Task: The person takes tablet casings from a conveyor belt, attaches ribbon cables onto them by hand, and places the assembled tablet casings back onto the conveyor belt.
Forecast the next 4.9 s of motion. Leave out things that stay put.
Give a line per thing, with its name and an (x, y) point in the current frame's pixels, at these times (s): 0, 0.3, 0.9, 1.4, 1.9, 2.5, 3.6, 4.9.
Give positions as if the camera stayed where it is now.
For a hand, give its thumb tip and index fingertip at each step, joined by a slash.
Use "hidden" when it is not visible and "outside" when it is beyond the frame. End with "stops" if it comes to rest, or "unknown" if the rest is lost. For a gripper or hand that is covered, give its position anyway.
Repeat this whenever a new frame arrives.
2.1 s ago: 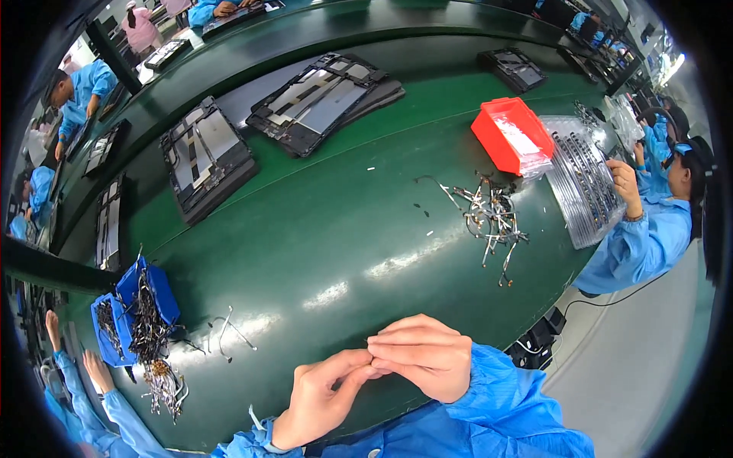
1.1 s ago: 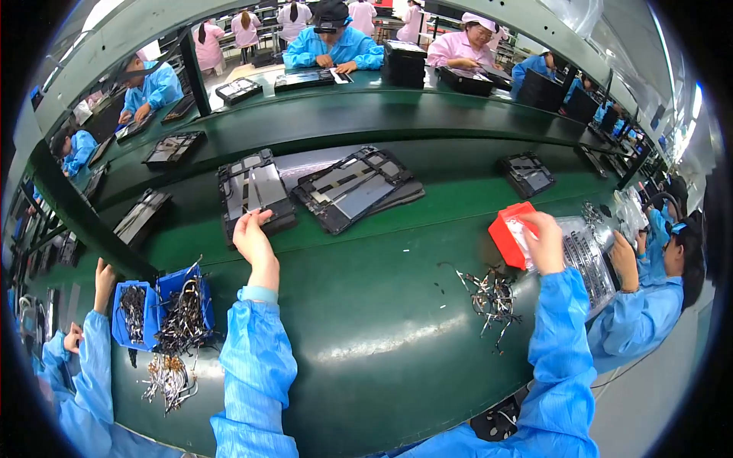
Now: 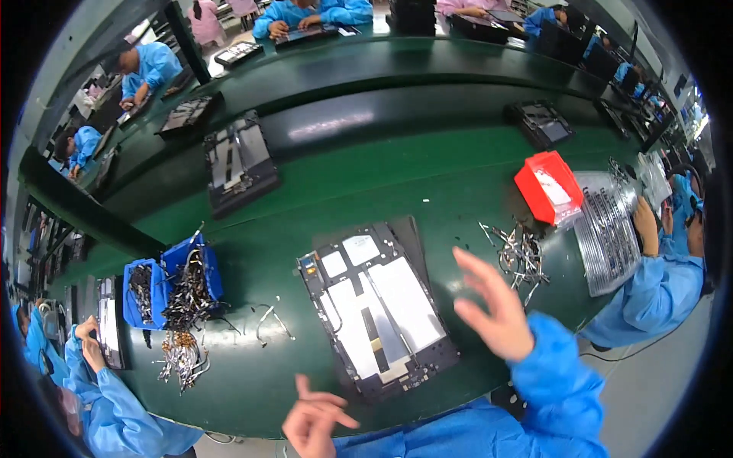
black tablet casing with silver panels: (378, 309) (372, 317) (362, 313) stops
thin black ribbon cable: hidden hidden (388, 381) (336, 334) (335, 341) (337, 339) (343, 327) (335, 320)
left hand: (330, 414)/(337, 411) (346, 407)/(353, 407) (378, 404)/(389, 397) (326, 380)/(318, 362) (330, 366)/(326, 353) (351, 371)/(349, 373) (369, 368)/(341, 361) (369, 371)/(342, 361)
right hand: (457, 308)/(460, 255) (421, 378)/(435, 323) (407, 378)/(393, 366) (339, 339)/(338, 329) (343, 343)/(338, 330) (339, 338)/(334, 323) (343, 322)/(337, 313) (334, 303)/(336, 280)

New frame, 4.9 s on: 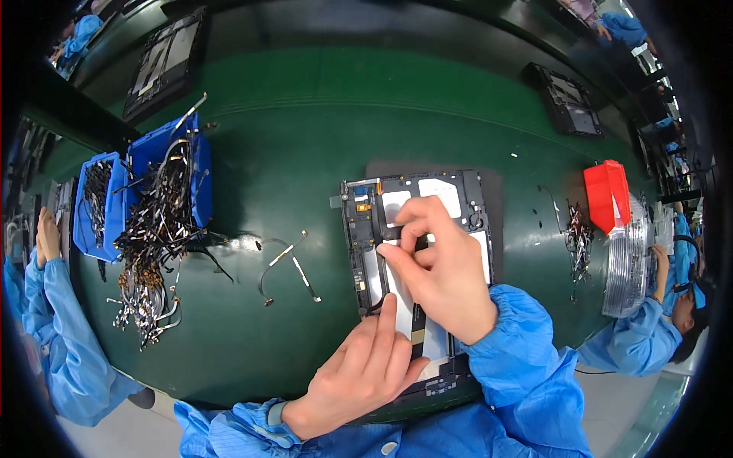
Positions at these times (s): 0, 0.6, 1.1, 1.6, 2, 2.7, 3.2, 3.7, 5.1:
black tablet casing with silver panels: (418, 275) (440, 266) (396, 71) (276, 24) stops
thin black ribbon cable: (383, 281) (392, 255) hidden hidden hidden hidden hidden hidden hidden
thin black ribbon cable: (271, 263) (271, 263) (271, 263) (333, 295) (410, 344) (466, 302) (457, 343) (463, 320) (455, 259)
left hand: (413, 353)/(382, 339) (397, 338)/(372, 313) (277, 302)/(270, 292) (289, 334)/(288, 330) (375, 381)/(387, 386) (446, 354)/(450, 342) (465, 369)/(475, 364) (466, 370)/(482, 373) (463, 292)/(467, 292)
right hand: (387, 255)/(400, 223) (501, 293)/(525, 234) (440, 74)/(453, 48) (367, 313)/(328, 271) (403, 392)/(386, 378) (494, 304)/(470, 282) (479, 361)/(493, 345) (489, 358)/(499, 341) (630, 223)/(630, 221)

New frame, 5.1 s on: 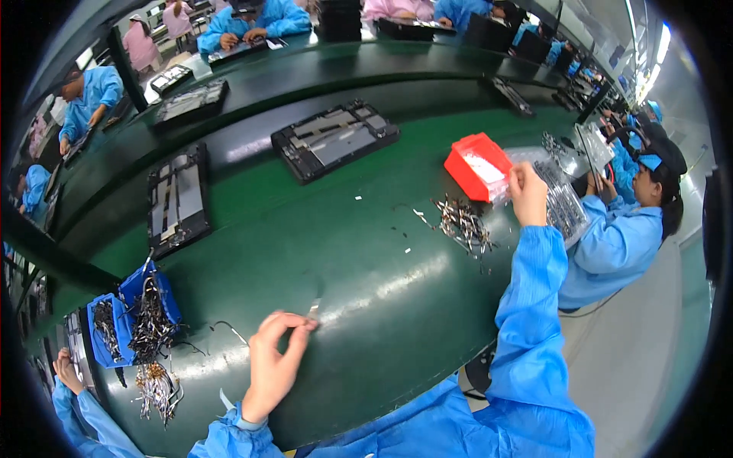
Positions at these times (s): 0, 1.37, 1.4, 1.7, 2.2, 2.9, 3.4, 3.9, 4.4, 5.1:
black tablet casing with silver panels: (336, 140) (342, 295) (341, 301) (319, 312) stops
thin black ribbon cable: (315, 305) (412, 370) (416, 380) (364, 378) (332, 334) (332, 336) (329, 337) (327, 333) (323, 331) (311, 319)
left hand: (303, 328)/(308, 326) (395, 388)/(404, 385) (398, 404)/(408, 402) (335, 402)/(339, 410) (299, 384)/(289, 365) (300, 364)/(296, 349) (329, 376)/(327, 374) (329, 361)/(318, 365) (337, 368)/(316, 361) (325, 367)/(306, 359)
right hand: (512, 173)/(511, 171) (342, 212)/(316, 196) (341, 224)/(313, 210) (369, 361)/(330, 355) (312, 323)/(304, 315) (309, 319)/(302, 310) (306, 322)/(300, 314) (309, 320)/(302, 311) (304, 309)/(299, 299) (299, 301)/(284, 275)

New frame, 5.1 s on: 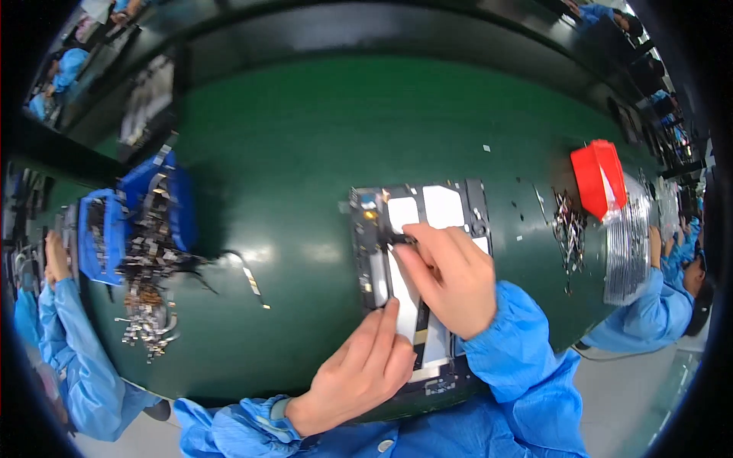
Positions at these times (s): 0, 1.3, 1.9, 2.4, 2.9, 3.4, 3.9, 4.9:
thin black ribbon cable: (247, 273) hidden (396, 278) (421, 276) (412, 289) (401, 286) (396, 293) (428, 300)
left hand: (399, 351)/(383, 339) (296, 277)/(287, 253) (388, 292)/(398, 251) (400, 302)/(415, 285) (400, 299)/(420, 280) (402, 301)/(410, 290) (398, 317)/(406, 311) (412, 322)/(414, 311)
right hand: (404, 262)/(402, 224) (347, 183)/(345, 159) (410, 288)/(412, 266) (430, 261)/(429, 257) (423, 286)/(417, 271) (415, 298)/(414, 282) (418, 321)/(424, 306) (442, 292)/(444, 286)

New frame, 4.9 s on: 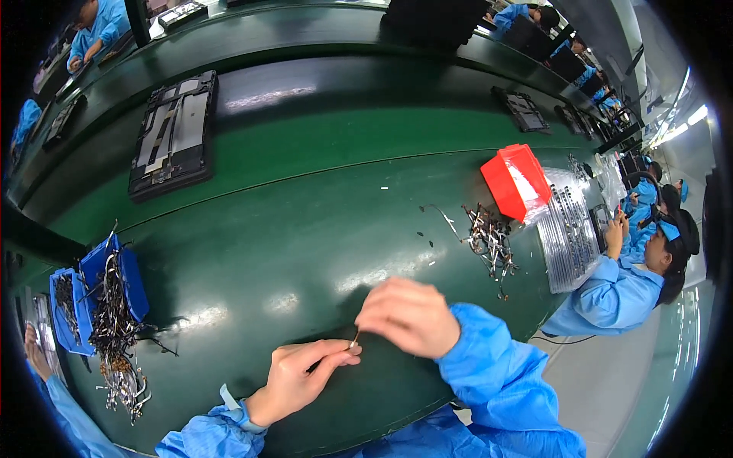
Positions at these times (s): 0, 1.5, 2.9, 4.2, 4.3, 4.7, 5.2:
thin black ribbon cable: (357, 332) (351, 309) (350, 314) (403, 306) (401, 311) (382, 326) (382, 326)
blue bin heaped with ribbon cables: (112, 289) (112, 289) (112, 289) (112, 289) (112, 289) (130, 277) (148, 288)
left hand: (348, 354)/(348, 344) (344, 346)/(350, 335) (340, 349)/(346, 343) (269, 351)/(259, 349) (163, 325)/(161, 318) (100, 294)/(87, 277) (119, 302)/(95, 274)
right hand: (366, 323)/(365, 317) (540, 197)/(542, 187) (529, 202)/(536, 192) (417, 281)/(416, 277) (406, 286)/(408, 283) (277, 336)/(275, 327) (153, 272)/(132, 264)

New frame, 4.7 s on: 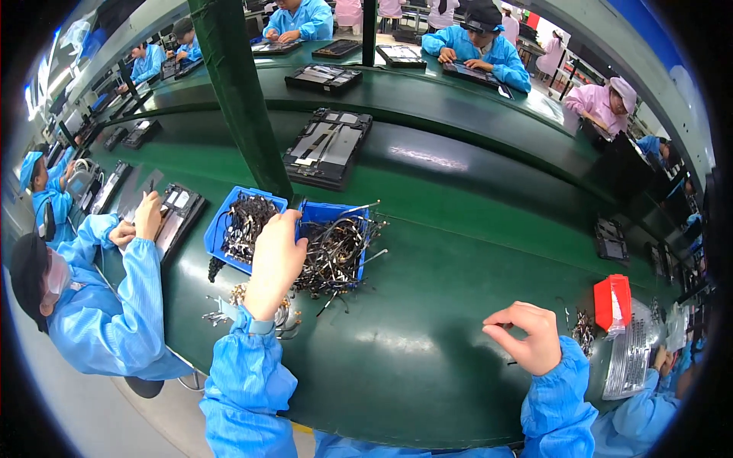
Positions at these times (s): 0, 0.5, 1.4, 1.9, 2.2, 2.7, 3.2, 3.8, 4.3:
blue bin heaped with ribbon cables: (332, 244) (363, 262) (361, 260) (361, 260) (361, 260) (361, 260) (359, 266) stops
thin grey ribbon cable: hidden hidden (375, 324) (375, 352) (422, 359) (417, 355) (411, 350) stops
left hand: (298, 237)/(294, 217) (325, 255)/(319, 221) (375, 353)/(379, 337) (379, 369)/(372, 371) (441, 384)/(433, 380) (368, 279)/(363, 281) (325, 258)/(316, 259) (326, 260)/(321, 269) (326, 260)/(322, 271)
right hand: (487, 330)/(491, 324) (386, 254)/(365, 237) (429, 297)/(416, 285) (480, 291)/(474, 280) (529, 328)/(526, 315) (407, 372)/(421, 326) (384, 261)/(360, 246) (382, 265)/(368, 250) (385, 245)/(376, 236)

